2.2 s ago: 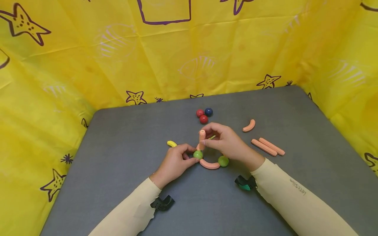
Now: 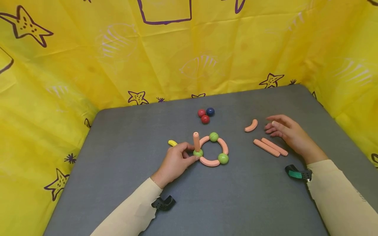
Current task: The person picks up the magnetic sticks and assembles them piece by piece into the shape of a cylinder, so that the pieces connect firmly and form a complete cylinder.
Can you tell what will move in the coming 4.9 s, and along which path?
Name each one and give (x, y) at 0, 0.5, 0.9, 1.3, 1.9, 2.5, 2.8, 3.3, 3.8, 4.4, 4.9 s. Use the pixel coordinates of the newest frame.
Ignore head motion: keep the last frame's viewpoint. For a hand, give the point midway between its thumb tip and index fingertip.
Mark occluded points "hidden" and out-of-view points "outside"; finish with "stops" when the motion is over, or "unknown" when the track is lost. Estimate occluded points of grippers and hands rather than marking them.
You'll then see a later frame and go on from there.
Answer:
straight peach magnetic stick: (275, 147) (277, 146) (279, 138) (275, 133) (250, 132) (224, 131) (215, 126) stops
right hand: (268, 122) (266, 136) (269, 132) (270, 130) (248, 131) (222, 131) (213, 126) (212, 124) (220, 119) (250, 116) (268, 118)

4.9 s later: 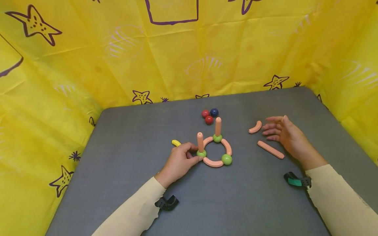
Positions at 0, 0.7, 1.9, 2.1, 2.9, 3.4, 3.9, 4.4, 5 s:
straight peach magnetic stick: (270, 149) (271, 150) (267, 142) (259, 140) (230, 143) (229, 147) stops
right hand: (273, 119) (260, 136) (261, 134) (256, 135) (228, 141) (226, 145) (227, 142) (233, 125) (224, 105)

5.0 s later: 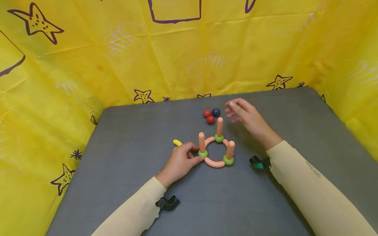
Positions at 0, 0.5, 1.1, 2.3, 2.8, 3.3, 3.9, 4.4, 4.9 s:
blue magnetic ball: (216, 113) (216, 113) (219, 114) (212, 112) (202, 130) stops
right hand: (227, 105) (216, 100) (214, 114) (206, 113) (196, 133) (203, 115) (218, 98) (212, 108) (207, 120)

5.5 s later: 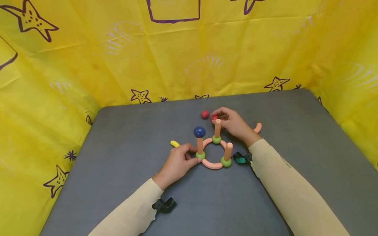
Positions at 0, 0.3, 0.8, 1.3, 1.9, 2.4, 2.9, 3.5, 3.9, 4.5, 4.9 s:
red magnetic ball: (215, 119) (218, 112) (222, 110) (219, 116) stops
pinkish-red magnetic ball: (205, 115) (205, 115) (205, 115) (205, 115) (205, 115) (205, 115) (205, 115) (213, 117) (220, 105) (233, 108) (230, 133)
right hand: (210, 118) (214, 111) (218, 110) (216, 115) (220, 101) (217, 110) (209, 111) (207, 119) (215, 106) (228, 110) (226, 136)

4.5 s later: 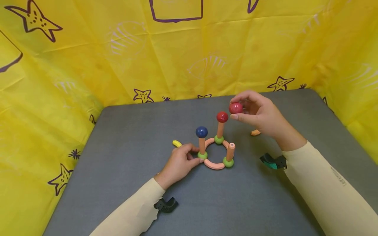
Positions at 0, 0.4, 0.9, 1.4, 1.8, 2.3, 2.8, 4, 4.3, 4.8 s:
pinkish-red magnetic ball: (236, 108) (233, 133) (233, 141) stops
curved peach magnetic stick: (256, 132) (256, 132) (256, 132) (257, 131) (257, 131) (257, 131) (255, 135) (245, 127) (240, 125) (237, 126)
right hand: (231, 110) (228, 137) (228, 146) (234, 141) (241, 138) (260, 129) (254, 137) (243, 125) (238, 122) (235, 123)

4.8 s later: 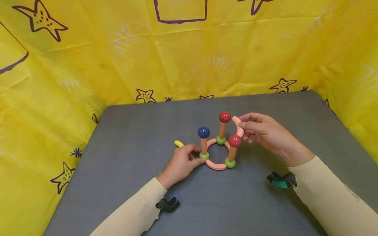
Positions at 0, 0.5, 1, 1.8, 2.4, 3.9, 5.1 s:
curved yellow magnetic stick: (180, 144) (180, 144) (180, 144) (180, 144) (180, 144) (179, 140) (191, 119)
left hand: (202, 158) (202, 158) (202, 158) (177, 128) (163, 123) (179, 140) (190, 117)
right hand: (237, 124) (240, 125) (232, 160) (229, 167) stops

